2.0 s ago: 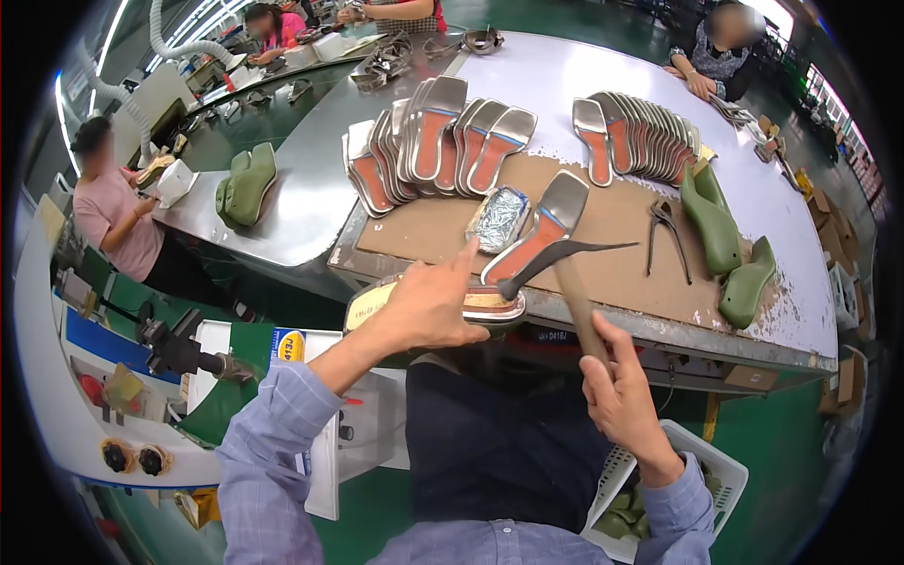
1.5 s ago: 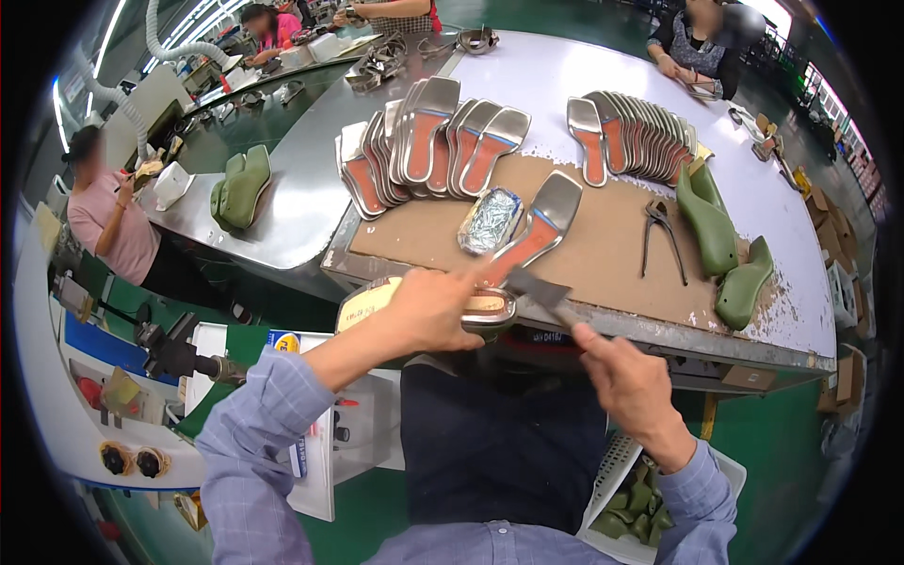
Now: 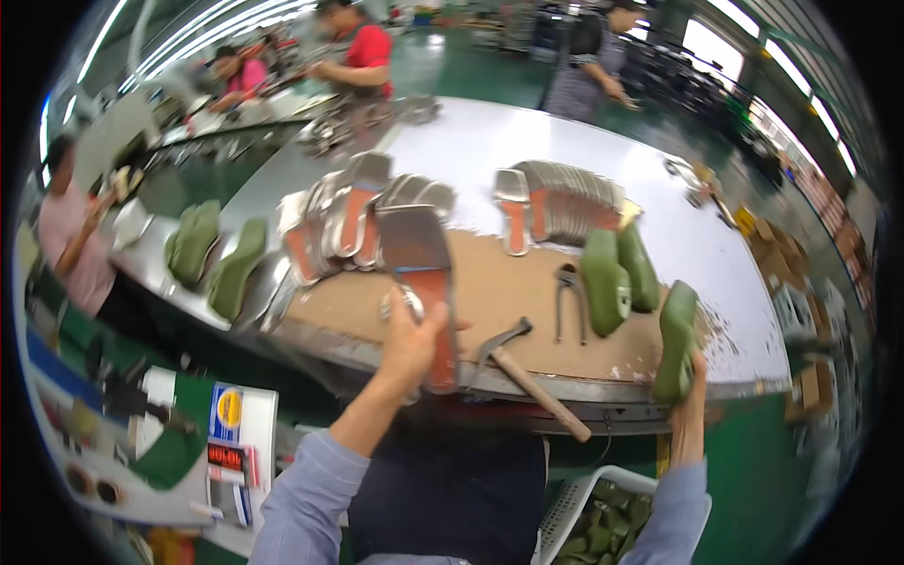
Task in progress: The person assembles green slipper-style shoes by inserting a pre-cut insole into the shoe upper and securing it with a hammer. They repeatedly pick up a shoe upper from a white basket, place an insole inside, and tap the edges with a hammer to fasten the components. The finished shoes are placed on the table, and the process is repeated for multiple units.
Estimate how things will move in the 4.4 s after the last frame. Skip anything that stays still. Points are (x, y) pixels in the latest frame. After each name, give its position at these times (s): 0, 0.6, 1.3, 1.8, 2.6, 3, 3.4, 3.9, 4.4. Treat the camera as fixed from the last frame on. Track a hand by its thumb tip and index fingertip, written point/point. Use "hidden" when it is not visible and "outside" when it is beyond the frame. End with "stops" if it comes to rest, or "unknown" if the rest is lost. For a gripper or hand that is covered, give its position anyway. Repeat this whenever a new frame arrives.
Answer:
wooden-handled hammer: (523, 376) (523, 376) (523, 376) (523, 376) (508, 370) (495, 375) (462, 358) (529, 373) (452, 343)
green shoe last: (677, 339) (356, 362) (359, 397) (352, 394) (382, 398) stops
silver and orange insole: (424, 290) (388, 303) (372, 375) (357, 370) (317, 360) (312, 361) (314, 359) (375, 376) (380, 377)
left hand: (444, 301)/(429, 288) (292, 326)/(344, 291) (413, 290)/(410, 285) (424, 274)/(424, 271) (390, 367)/(389, 363) (398, 374)/(394, 369) (403, 384)/(398, 368) (378, 403)/(382, 361) (381, 402)/(378, 364)
right hand: (697, 347)/(678, 337) (421, 405)/(436, 358) (401, 402)/(392, 367) (404, 401)/(395, 368) (537, 391)/(531, 356) (519, 420)/(514, 376) (485, 414)/(484, 368) (535, 432)/(541, 391) (488, 401)/(468, 360)

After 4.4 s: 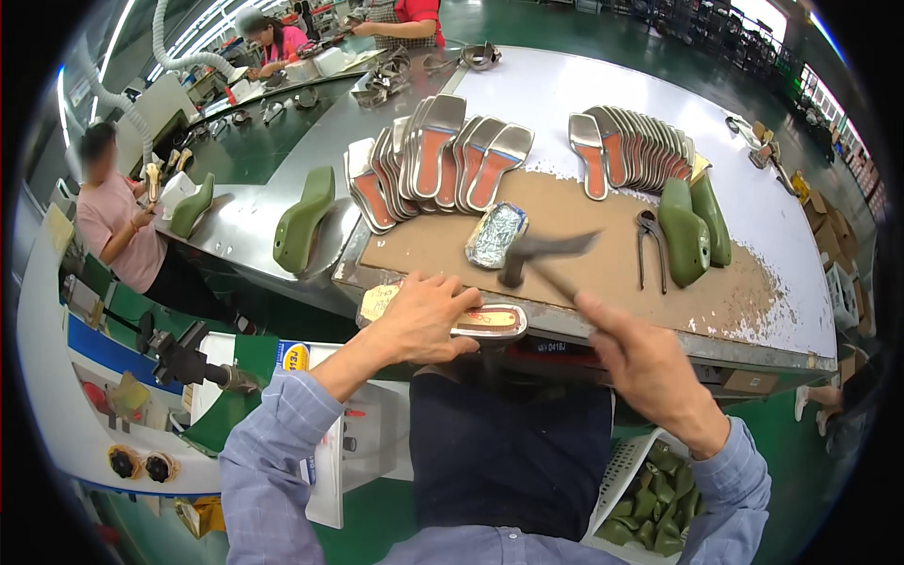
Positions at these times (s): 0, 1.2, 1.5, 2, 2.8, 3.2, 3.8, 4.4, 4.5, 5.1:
wooden-handled hammer: (559, 282) (617, 277) (618, 272) (606, 269) (607, 254) (613, 282) stops
green shoe last: (304, 219) (304, 219) (304, 219) (238, 197) (217, 199) (207, 200) stops
green shoe last: (483, 340) (310, 240) (321, 248) (259, 196) (228, 199) stops
green shoe last: (684, 233) (684, 233) (684, 233) (684, 233) (684, 233) (680, 224) (545, 190) (469, 269) (471, 274) (480, 333)
silver and orange insole: (366, 191) (366, 191) (366, 191) (366, 191) (372, 187) (352, 189) (431, 197) (416, 217) (421, 227) (473, 306)
left hand: (473, 346)/(471, 305) (293, 279)/(275, 248) (321, 285)/(300, 276) (250, 214)/(232, 229) (345, 179)/(345, 183) (328, 177)/(319, 164) (417, 180)/(445, 179) (361, 214)/(383, 185) (366, 222)/(378, 197) (505, 236)/(508, 233)
right hand: (597, 344)/(583, 299) (634, 322)/(628, 300) (641, 317)/(634, 298) (652, 328)/(644, 308) (630, 332)/(628, 302) (683, 251)/(704, 245) (569, 253)/(585, 223) (512, 314)/(528, 265) (512, 317)/(526, 269) (494, 349)/(491, 312)

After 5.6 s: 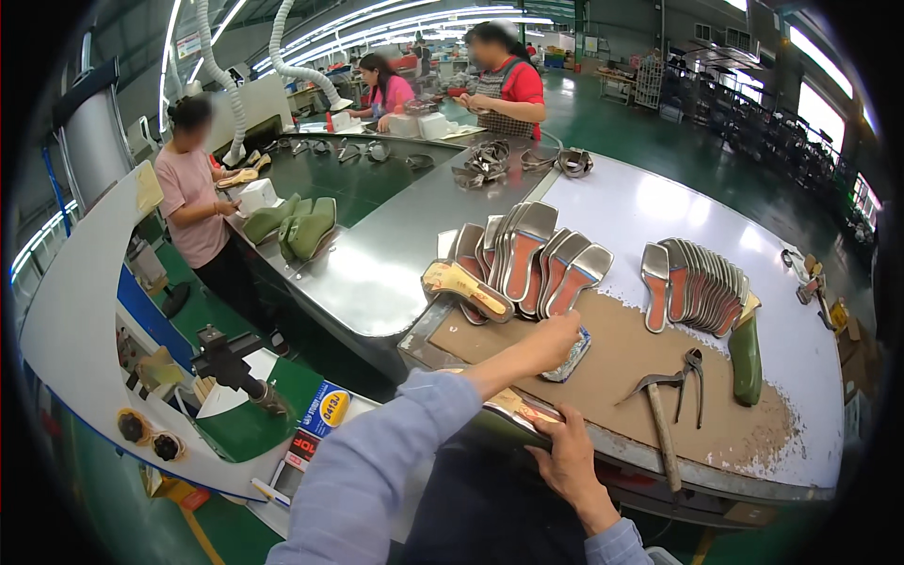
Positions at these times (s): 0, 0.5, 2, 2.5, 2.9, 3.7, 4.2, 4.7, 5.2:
wooden-handled hammer: (660, 421) (660, 421) (652, 442) (699, 415) (670, 394) (635, 415) (642, 429) stops
green shoe last: (511, 431) (543, 442) (546, 442) (541, 443) (544, 443) (540, 440) (368, 265) (376, 272) (376, 272)
green shoe last: (746, 360) (746, 360) (746, 360) (746, 360) (746, 360) (746, 360) (748, 363) (747, 366) (715, 390)
silver and orange insole: (508, 403) (466, 392) (521, 414) (520, 417) (521, 417) (462, 396) hidden hidden hidden
left hand: (582, 342)/(571, 336) (555, 416)/(555, 412) (538, 433)/(546, 396) (530, 441)/(535, 404) (532, 442)/(534, 404) (533, 446)/(544, 403) (360, 285)/(344, 273) (589, 297)/(588, 278) (643, 308)/(641, 314)
right hand: (531, 451)/(544, 421) (620, 448)/(635, 416) (637, 502)/(660, 468) (672, 491)/(705, 454) (674, 471)/(687, 439) (638, 459)/(640, 436) (749, 395)/(777, 387) (749, 409)/(769, 374) (698, 433)/(743, 394)

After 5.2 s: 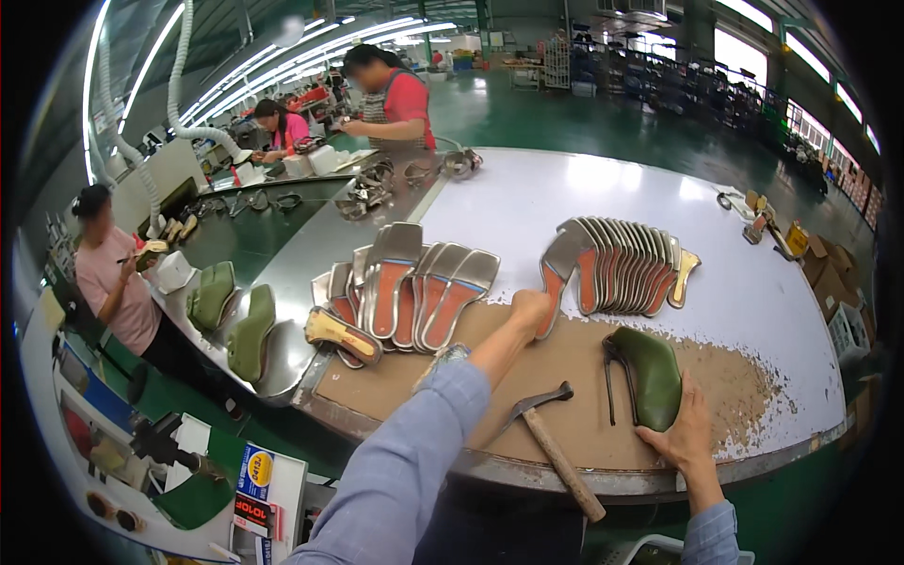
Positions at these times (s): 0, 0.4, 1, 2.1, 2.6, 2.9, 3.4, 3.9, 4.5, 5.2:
wooden-handled hammer: (551, 445) (551, 445) (551, 445) (551, 445) (551, 445) (551, 445) (551, 445) (551, 445) (552, 430) (503, 486)
green shoe last: (650, 376) (634, 405) (384, 477) (378, 563) (360, 481) (376, 494) (387, 495) (376, 492) (400, 508) (396, 502)
silver and orange insole: (557, 275) (511, 393) (377, 452) (415, 538) (360, 444) (374, 462) (373, 466) (372, 464) (330, 453) (324, 451)
left hand: (543, 301)/(545, 308) (510, 367)/(508, 346) (403, 468)/(440, 459) (355, 521)/(396, 513) (304, 405)/(307, 383) (368, 400)/(378, 377) (424, 375)/(423, 371) (421, 387)/(414, 385) (421, 466)/(423, 461) (427, 472)/(427, 463)
right hand: (643, 426)/(689, 371) (680, 429)/(641, 404) (408, 539)/(461, 469) outside/(428, 550) (433, 483)/(433, 448) (429, 491)/(417, 457) (409, 484)/(396, 451) (427, 485)/(409, 456) (573, 477)/(567, 447) (518, 555)/(523, 517)

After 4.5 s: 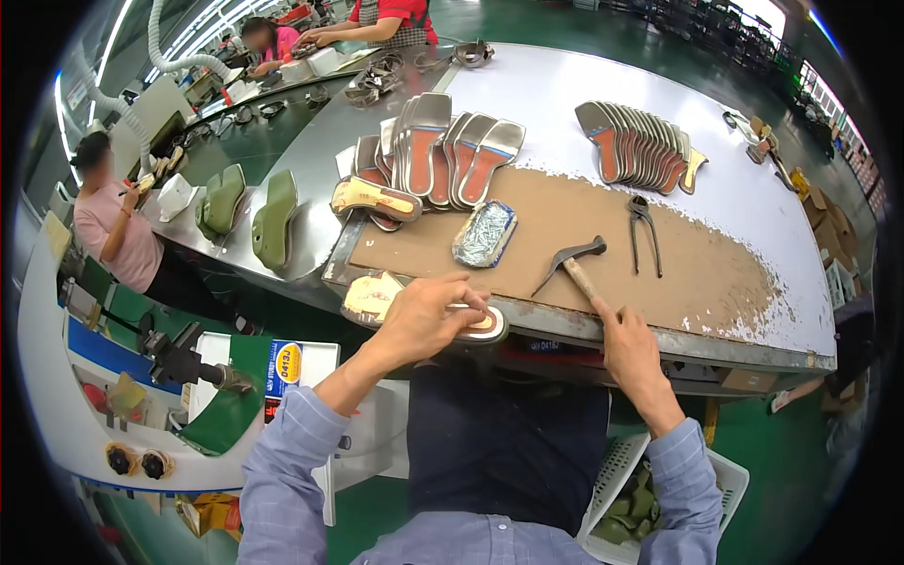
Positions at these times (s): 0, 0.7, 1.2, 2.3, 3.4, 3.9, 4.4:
wooden-handled hammer: (586, 287) (568, 313) (587, 315) (595, 307) (595, 269) (593, 275) (585, 269)
green shoe last: (473, 343) (467, 342) (474, 340) (478, 344) (309, 236) (270, 197) (270, 197)
silver and orange insole: (388, 299) (382, 301) (452, 315) (467, 320) hidden hidden hidden
silver and orange insole: (376, 199) (376, 199) (376, 199) (376, 199) (376, 199) (381, 199) (330, 243)
left hand: (476, 313)/(476, 308) (481, 318)/(479, 312) (464, 338)/(460, 292) (469, 349)/(463, 307) (309, 263)/(280, 263) (362, 194)/(346, 176) (314, 236)/(313, 231)
right hand: (609, 335)/(602, 302) (590, 387)/(595, 339) (591, 392)/(602, 345) (589, 390)/(599, 350) (611, 314)/(605, 287) (603, 320)/(598, 298) (590, 313)/(588, 289)

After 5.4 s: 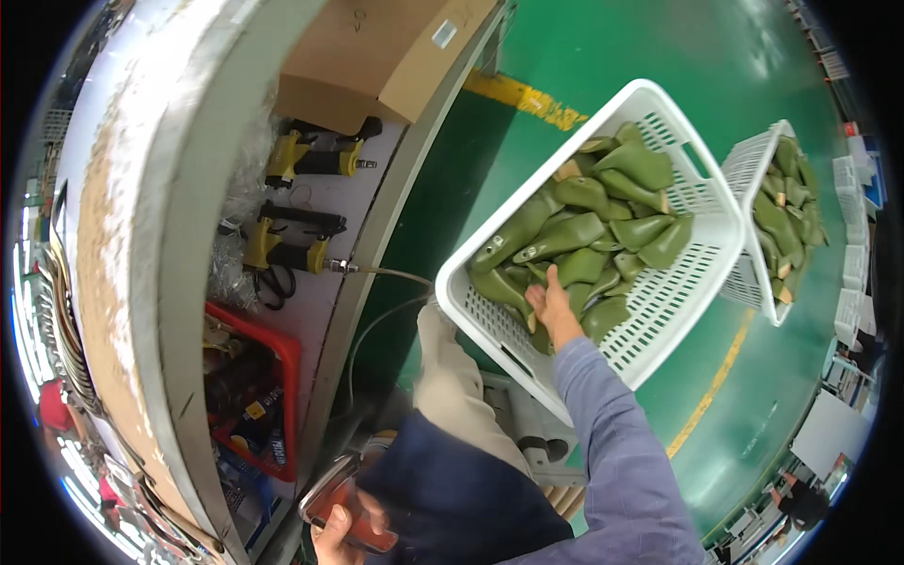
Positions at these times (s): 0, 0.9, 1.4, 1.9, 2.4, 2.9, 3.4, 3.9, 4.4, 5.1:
silver and orange insole: (343, 501) (353, 452) (349, 456) (363, 448) (360, 486) (350, 543) (332, 537) (367, 513) (359, 510) (366, 508)
green shoe last: (576, 267) (554, 270) (557, 272) (560, 255) (562, 282) hidden (80, 343) stops
green shoe last: (565, 234) (565, 234) (565, 234) (589, 230) (588, 254) hidden (66, 267) stops
green shoe last: (500, 291) (500, 291) (500, 291) (500, 291) (500, 291) (500, 291) (500, 291) (520, 301) (534, 262) (527, 263)
green shoe last: (516, 232) (516, 232) (516, 232) (516, 232) (516, 232) (516, 232) (516, 232) (516, 232) (517, 232) (567, 249)
left hand: (337, 507)/(357, 479) (350, 461)/(336, 439) (354, 475)/(346, 458) (374, 479)/(375, 468) (378, 501)/(369, 473) (372, 553)/(358, 516) (345, 539)/(357, 510) (375, 523)/(378, 496) (372, 521)/(381, 511) (380, 517)/(381, 499)
right hand: (547, 268)/(543, 279) (584, 261)/(612, 263) (548, 280)/(567, 268) (553, 234)/(554, 238) (568, 285)/(566, 287) unknown

